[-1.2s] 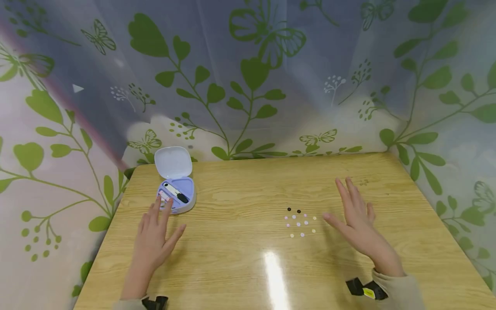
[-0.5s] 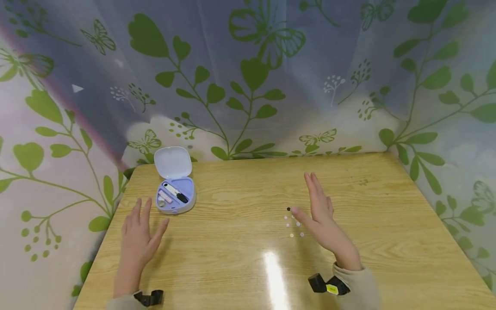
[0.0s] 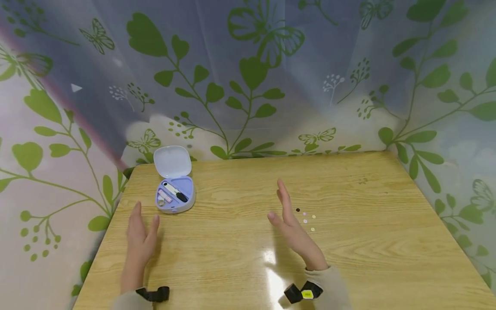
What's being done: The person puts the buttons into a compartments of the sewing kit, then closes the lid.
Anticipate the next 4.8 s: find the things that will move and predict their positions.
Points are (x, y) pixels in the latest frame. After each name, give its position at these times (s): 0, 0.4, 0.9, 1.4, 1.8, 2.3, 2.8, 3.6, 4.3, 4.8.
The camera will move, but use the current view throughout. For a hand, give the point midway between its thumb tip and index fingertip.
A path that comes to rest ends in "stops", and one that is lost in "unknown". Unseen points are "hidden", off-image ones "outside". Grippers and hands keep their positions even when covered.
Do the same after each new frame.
lavender sewing kit box: (175, 189) (175, 189) (175, 189) (175, 189) (175, 189) (175, 189) (175, 190) (178, 191) (187, 194) (197, 197)
right hand: (273, 193) (250, 194) (222, 192) (208, 192) (199, 196) (192, 197) (190, 198) (194, 200) (204, 203) (213, 207)

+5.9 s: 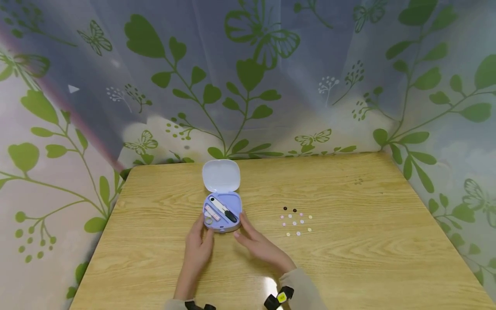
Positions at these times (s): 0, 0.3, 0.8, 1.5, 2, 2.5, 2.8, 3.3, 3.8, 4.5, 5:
lavender sewing kit box: (222, 206) (230, 208) (238, 214) (244, 222) stops
left hand: (211, 215) (217, 218) (224, 224) (230, 232) (230, 235) (228, 230) (229, 225) (234, 227) (240, 227) stops

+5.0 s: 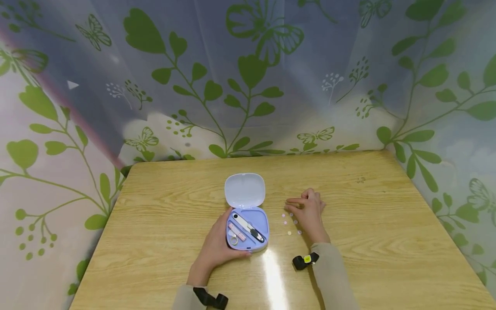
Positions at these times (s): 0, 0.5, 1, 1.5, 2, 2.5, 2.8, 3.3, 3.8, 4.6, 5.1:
black button: (286, 207) (286, 206) (286, 206) (286, 206) (285, 207) (285, 206) (283, 204) (275, 202) (262, 208) (251, 216) (251, 216)
right hand: (284, 201) (284, 203) (284, 204) (285, 205) (284, 205) (284, 204) (283, 203) (275, 202) (263, 207) (251, 213) (254, 210)

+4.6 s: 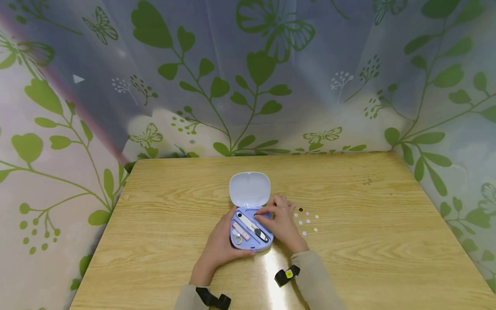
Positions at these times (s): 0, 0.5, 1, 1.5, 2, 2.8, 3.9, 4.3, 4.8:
right hand: (256, 212) (259, 210) (280, 203) (298, 202) (298, 205) (297, 208) (297, 209) (297, 209) (293, 207)

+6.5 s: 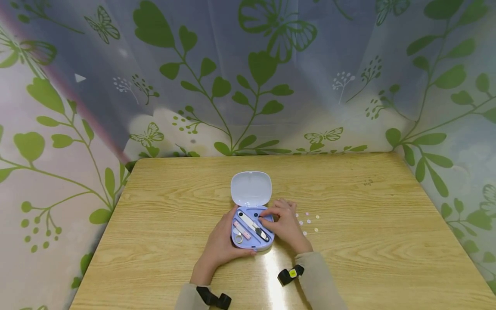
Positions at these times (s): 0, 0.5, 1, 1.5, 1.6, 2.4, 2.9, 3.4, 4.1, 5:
right hand: (259, 215) (256, 213) (257, 211) (264, 209) (267, 207) (292, 207) (288, 211) stops

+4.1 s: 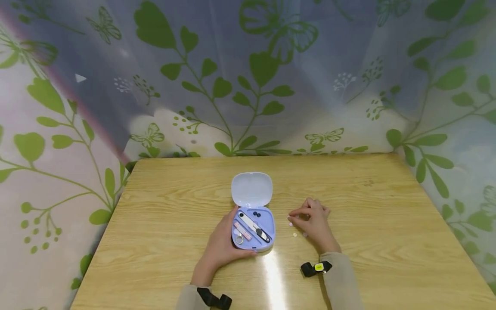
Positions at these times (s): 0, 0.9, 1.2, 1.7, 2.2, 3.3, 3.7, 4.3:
pale pink button: (289, 216) (289, 216) (289, 215) (286, 212) (277, 212) (260, 218) (258, 217) (256, 215)
right hand: (287, 214) (288, 214) (288, 213) (285, 211) (277, 212) (260, 218) (258, 216) (256, 215)

